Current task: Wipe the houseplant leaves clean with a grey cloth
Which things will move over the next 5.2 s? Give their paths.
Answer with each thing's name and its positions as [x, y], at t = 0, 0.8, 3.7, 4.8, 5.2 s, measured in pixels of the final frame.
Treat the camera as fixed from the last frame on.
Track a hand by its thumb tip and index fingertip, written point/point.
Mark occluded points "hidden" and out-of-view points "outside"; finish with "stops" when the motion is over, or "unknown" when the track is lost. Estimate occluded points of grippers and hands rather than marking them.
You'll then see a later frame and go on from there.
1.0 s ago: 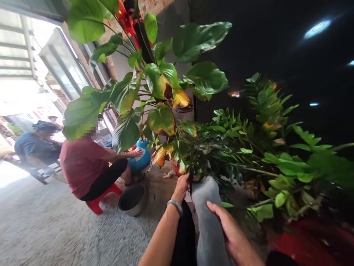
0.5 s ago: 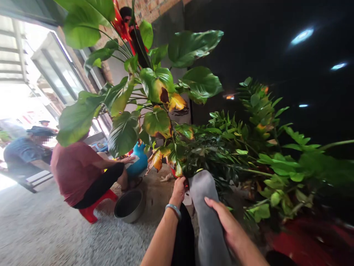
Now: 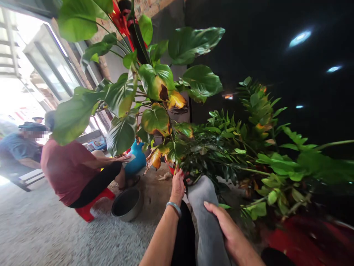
grey cloth: [208, 220] [228, 183] [204, 205] [210, 190] [193, 188]
left hand: [182, 169]/[181, 164] [197, 177]/[192, 168] [194, 176]/[194, 174] unknown
right hand: [202, 199]/[204, 205] [230, 176]/[229, 179] [200, 188]/[201, 189] [210, 178]/[210, 185] [191, 174]/[193, 177]

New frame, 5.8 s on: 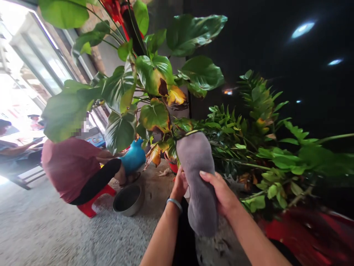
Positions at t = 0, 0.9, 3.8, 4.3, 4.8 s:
grey cloth: [199, 182] [218, 214] [236, 169] [212, 224] [210, 223]
right hand: [198, 176]/[199, 178] [213, 193]/[215, 195] [239, 165]/[236, 166] [215, 210]/[214, 213] [207, 214]/[209, 207]

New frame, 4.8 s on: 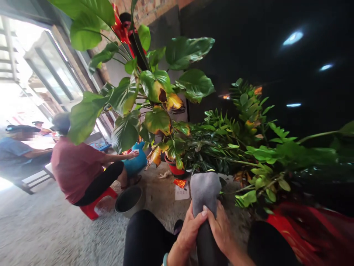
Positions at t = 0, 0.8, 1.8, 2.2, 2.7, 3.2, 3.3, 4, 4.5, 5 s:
grey cloth: [206, 214] [200, 208] [189, 179] [193, 206] [184, 175] [190, 179] [190, 169] [197, 193] [197, 182] [198, 177]
left hand: [206, 211]/[206, 199] [199, 208]/[198, 196] [190, 167]/[188, 168] [195, 190]/[194, 189] [186, 166]/[182, 166] [193, 169]/[189, 167] [194, 161]/[189, 159] [203, 178]/[200, 175] [202, 172]/[199, 169] [204, 168]/[201, 165]
right hand: [203, 207]/[205, 202] [225, 169]/[224, 167] [219, 174]/[212, 177] [206, 176]/[206, 180] [213, 166]/[207, 173] [204, 171]/[207, 178] [205, 171]/[207, 178] [220, 170]/[213, 176] [224, 174]/[214, 179] [227, 173]/[219, 176]

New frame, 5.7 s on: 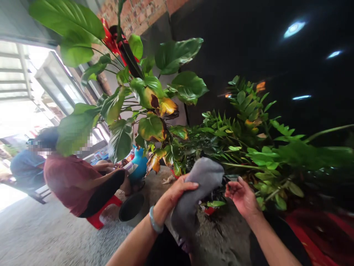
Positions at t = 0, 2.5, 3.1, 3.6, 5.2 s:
grey cloth: [195, 194] [183, 187] [189, 200] [190, 188] [204, 178]
left hand: [200, 186]/[202, 180] [179, 172]/[184, 177] [186, 180]/[189, 185] [187, 173]/[191, 176] [207, 166]/[207, 169]
right hand: [236, 177]/[231, 184] [229, 182]/[221, 179] [230, 183]/[223, 179] [225, 183]/[220, 179] [237, 177]/[228, 181]

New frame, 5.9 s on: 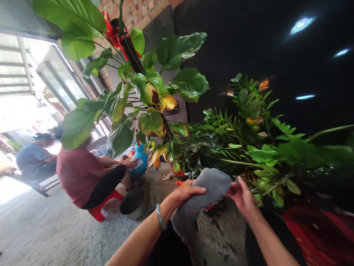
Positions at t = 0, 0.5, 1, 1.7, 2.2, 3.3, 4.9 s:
grey cloth: [199, 198] [197, 200] [190, 202] [190, 210] [190, 215] hidden hidden
left hand: [206, 189]/[206, 187] [205, 188]/[204, 187] [194, 185]/[193, 187] unknown
right hand: [235, 175]/[230, 184] [233, 175]/[228, 182] [233, 176]/[226, 180] [234, 177]/[227, 180] [233, 180]/[223, 180] [234, 178]/[225, 179] [238, 176]/[228, 177]

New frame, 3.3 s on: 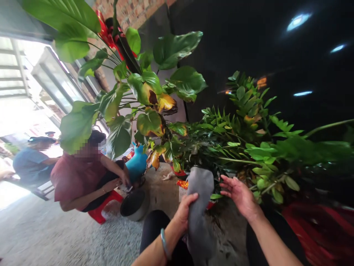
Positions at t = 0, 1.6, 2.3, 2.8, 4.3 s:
right hand: [233, 177]/[224, 178] [237, 174]/[227, 175] [237, 175]/[232, 180] [235, 175]/[229, 177] [209, 197]/[206, 194]

